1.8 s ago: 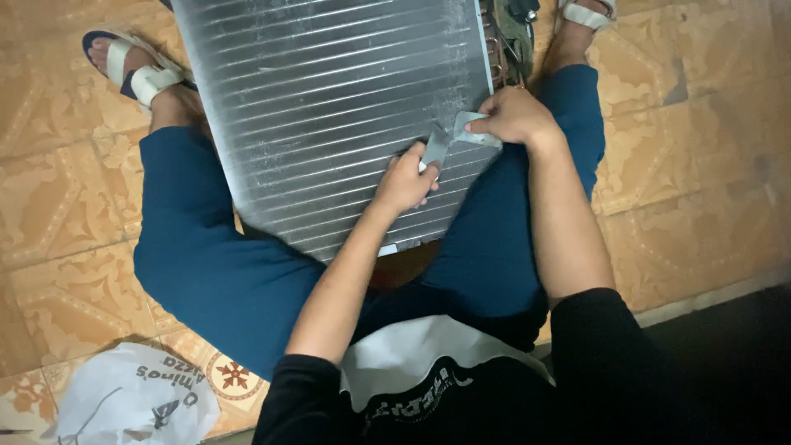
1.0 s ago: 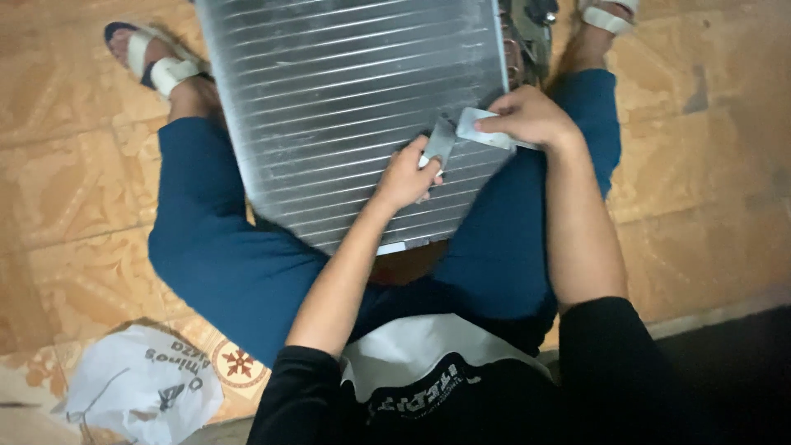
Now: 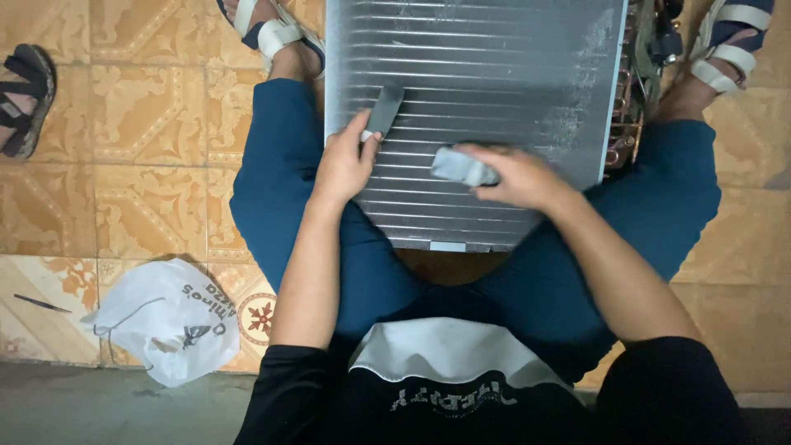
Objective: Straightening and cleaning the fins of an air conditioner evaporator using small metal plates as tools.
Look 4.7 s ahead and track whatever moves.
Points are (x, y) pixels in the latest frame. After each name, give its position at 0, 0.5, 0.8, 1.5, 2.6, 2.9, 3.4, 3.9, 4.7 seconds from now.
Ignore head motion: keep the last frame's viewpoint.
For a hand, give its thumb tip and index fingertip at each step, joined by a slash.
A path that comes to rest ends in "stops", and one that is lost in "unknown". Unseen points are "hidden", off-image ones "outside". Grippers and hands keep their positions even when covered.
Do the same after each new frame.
narrow dark gray metal plate: (383, 112) (375, 124) (412, 145) (323, 95) (358, 123) stops
wide light gray metal plate: (465, 168) (517, 116) (503, 141) (501, 129) (405, 126) stops
left hand: (374, 135)/(372, 115) (376, 156)/(366, 126) (404, 160)/(403, 144) (324, 128)/(312, 97) (351, 145)/(345, 121) (353, 148)/(347, 123) stops
right hand: (478, 196)/(465, 146) (528, 151)/(535, 110) (521, 165)/(515, 129) (513, 159)/(517, 121) (413, 150)/(424, 118) (410, 152)/(420, 119) stops

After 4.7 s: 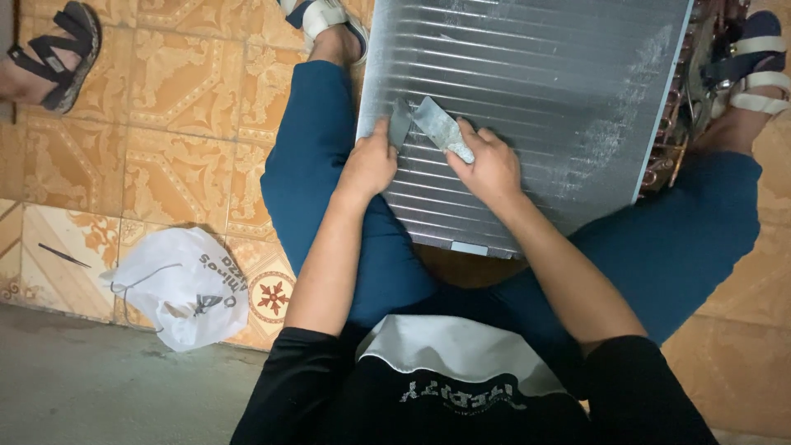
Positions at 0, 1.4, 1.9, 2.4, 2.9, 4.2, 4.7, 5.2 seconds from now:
narrow dark gray metal plate: (398, 126) (398, 129) (399, 128) (387, 95) (399, 124) stops
left hand: (389, 149)/(386, 124) (392, 152)/(386, 125) (391, 151)/(388, 129) (381, 126)/(373, 97) (392, 144)/(386, 120) (392, 148)/(385, 125) (389, 144)/(386, 121) (391, 140)/(388, 118)

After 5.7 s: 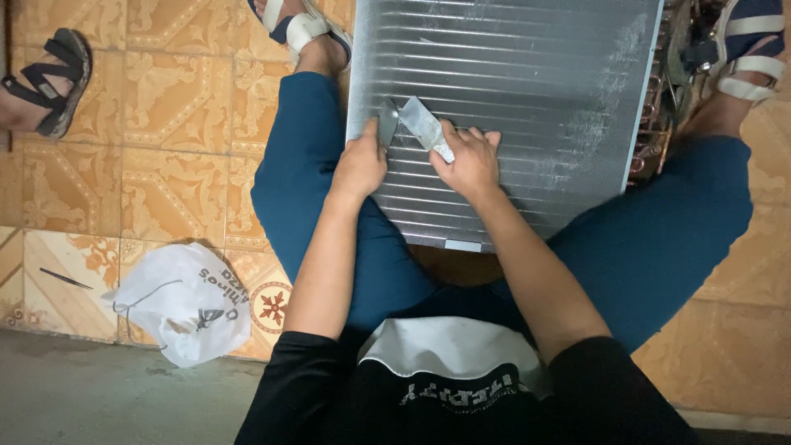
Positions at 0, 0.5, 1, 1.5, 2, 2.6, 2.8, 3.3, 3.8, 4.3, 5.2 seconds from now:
right hand: (429, 150)/(443, 125) (430, 151)/(444, 125) (430, 154)/(443, 126) (433, 155)/(445, 127) (434, 154)/(446, 124) (433, 155)/(446, 127) (430, 158)/(442, 128) (425, 159)/(438, 129) (417, 164)/(429, 127) (427, 131)/(425, 124) (420, 134)/(419, 127)

